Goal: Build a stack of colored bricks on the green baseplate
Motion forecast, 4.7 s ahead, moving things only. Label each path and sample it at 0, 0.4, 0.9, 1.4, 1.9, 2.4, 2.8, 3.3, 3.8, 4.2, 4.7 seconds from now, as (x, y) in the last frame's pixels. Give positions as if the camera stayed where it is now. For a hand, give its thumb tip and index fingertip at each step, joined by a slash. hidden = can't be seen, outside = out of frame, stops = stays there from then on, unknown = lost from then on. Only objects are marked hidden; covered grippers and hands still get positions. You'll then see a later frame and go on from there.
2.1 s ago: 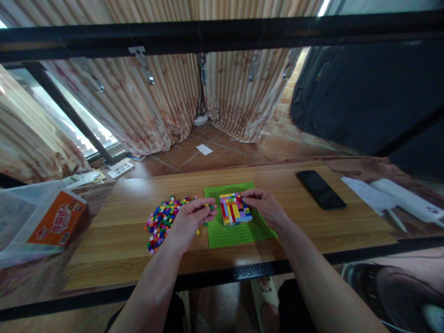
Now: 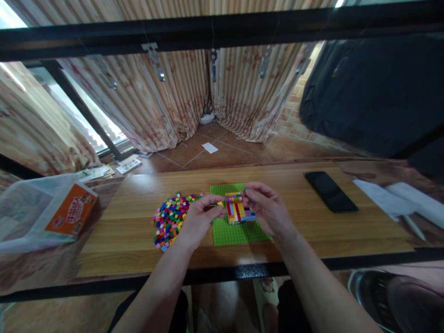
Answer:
small yellow brick: (220, 203) (218, 204) (218, 204) (218, 204) (221, 206) (222, 206) (224, 207) (224, 208) (248, 195) (239, 201) hidden
small dark green brick: (245, 191) (262, 187) (251, 197) (250, 194) hidden hidden hidden hidden hidden hidden hidden
right hand: (246, 192)/(246, 188) (260, 184)/(261, 184) (252, 199)/(250, 197) (250, 200)/(251, 192) (250, 199)/(251, 193) (241, 200)/(240, 195) (225, 212)/(222, 206) (224, 213)/(222, 208) (247, 198)/(246, 194) (243, 203)/(235, 201) (240, 202)/(236, 205)

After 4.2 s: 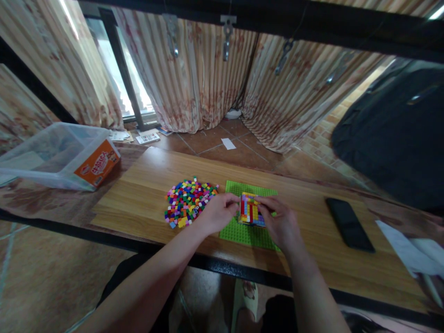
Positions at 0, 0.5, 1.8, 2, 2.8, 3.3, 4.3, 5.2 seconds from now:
left hand: (237, 208)/(245, 208) (237, 207)/(245, 210) (193, 178)/(196, 174) (201, 182)/(203, 180) (218, 186)/(218, 190) (243, 202)/(245, 204) stops
right hand: (259, 205)/(252, 201) (256, 204)/(251, 205) (263, 202)/(255, 199) (258, 203)/(248, 199) (257, 201)/(247, 198) (269, 197)/(259, 194) (261, 203)/(248, 201) (259, 204)/(246, 203)

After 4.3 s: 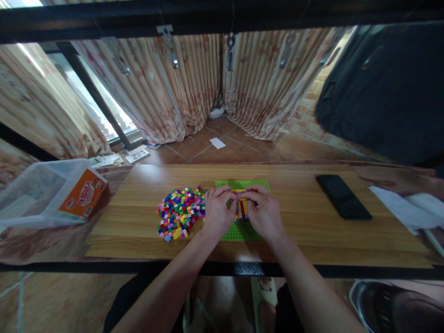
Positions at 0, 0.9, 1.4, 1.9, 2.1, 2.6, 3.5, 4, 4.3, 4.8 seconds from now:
small green brick: (213, 217) (213, 217) (213, 217) (213, 217) (213, 215) (217, 202) (257, 189) (246, 196) (246, 196) hidden
left hand: (235, 199)/(237, 201) (233, 200)/(238, 201) (230, 203)/(237, 201) (204, 210)/(212, 210) (210, 217)/(214, 217) (216, 205)/(220, 206) (223, 198)/(225, 199) (225, 202)/(228, 201) stops
right hand: (250, 198)/(237, 198) (248, 200)/(236, 200) (248, 202)/(235, 201) (248, 201)/(235, 199) (249, 200)/(236, 198) (241, 199)/(233, 195) (257, 190)/(252, 188) (249, 199)/(244, 198) (249, 199)/(244, 195) (252, 190)/(254, 186)

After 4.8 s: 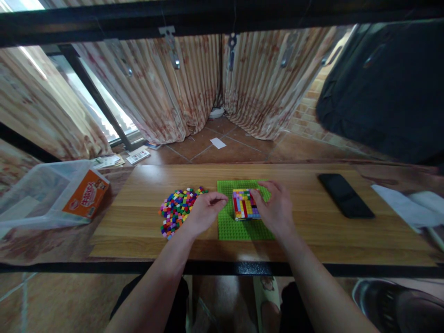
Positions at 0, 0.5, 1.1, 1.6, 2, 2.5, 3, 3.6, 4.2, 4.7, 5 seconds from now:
long yellow brick: (208, 222) (208, 222) (208, 222) (207, 221) (214, 216) (225, 200) (245, 193) (254, 197) (252, 197) hidden hidden
small pink brick: hidden hidden (212, 190) (215, 192) (217, 194) (219, 197) (222, 195) stops
left hand: (226, 203)/(230, 203) (224, 202)/(229, 203) (212, 194)/(218, 193) (208, 191)/(215, 190) (207, 192)/(213, 193) (224, 202)/(227, 203) stops
right hand: (254, 189)/(257, 185) (251, 191)/(252, 187) (258, 189)/(254, 186) (207, 223)/(206, 218) (213, 216)/(206, 211) (228, 203)/(224, 193) (247, 193)/(242, 187) (257, 198)/(253, 196) (255, 198)/(251, 195) (255, 192)/(257, 191) (253, 193)/(256, 191)

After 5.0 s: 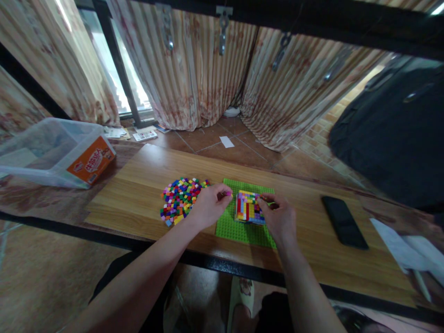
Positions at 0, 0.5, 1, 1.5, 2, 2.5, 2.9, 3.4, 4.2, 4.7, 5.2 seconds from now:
small pink brick: (230, 194) (234, 195) (240, 196) (240, 194) (264, 195) (261, 200) (257, 201) hidden hidden hidden hidden
left hand: (230, 197)/(233, 199) (234, 196)/(238, 198) (238, 199)/(245, 198) (238, 199)/(244, 199) (237, 200)/(241, 201) (237, 200)/(242, 201) (237, 200)/(241, 201) (238, 201)/(242, 202) (237, 202)/(244, 201) (239, 203)/(243, 203) (242, 208)/(244, 207)
right hand: (258, 197)/(260, 196) (259, 197)/(258, 195) (241, 200)/(238, 193) (242, 200)/(240, 193) (265, 196)/(260, 192) (262, 202)/(259, 200) (257, 202)/(257, 198) (256, 203)/(259, 196) (249, 200)/(245, 198) (240, 203)/(238, 200) (248, 201)/(246, 199)

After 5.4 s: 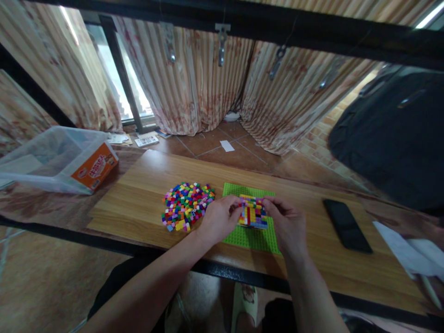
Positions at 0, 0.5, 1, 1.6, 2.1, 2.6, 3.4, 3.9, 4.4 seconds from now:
left hand: (241, 210)/(243, 209) (239, 210)/(242, 209) (239, 210)/(242, 210) (239, 210)/(242, 211) (239, 212)/(242, 213) (215, 199)/(220, 196) (211, 210)/(216, 209) (212, 208)/(216, 208) (220, 203)/(221, 207)

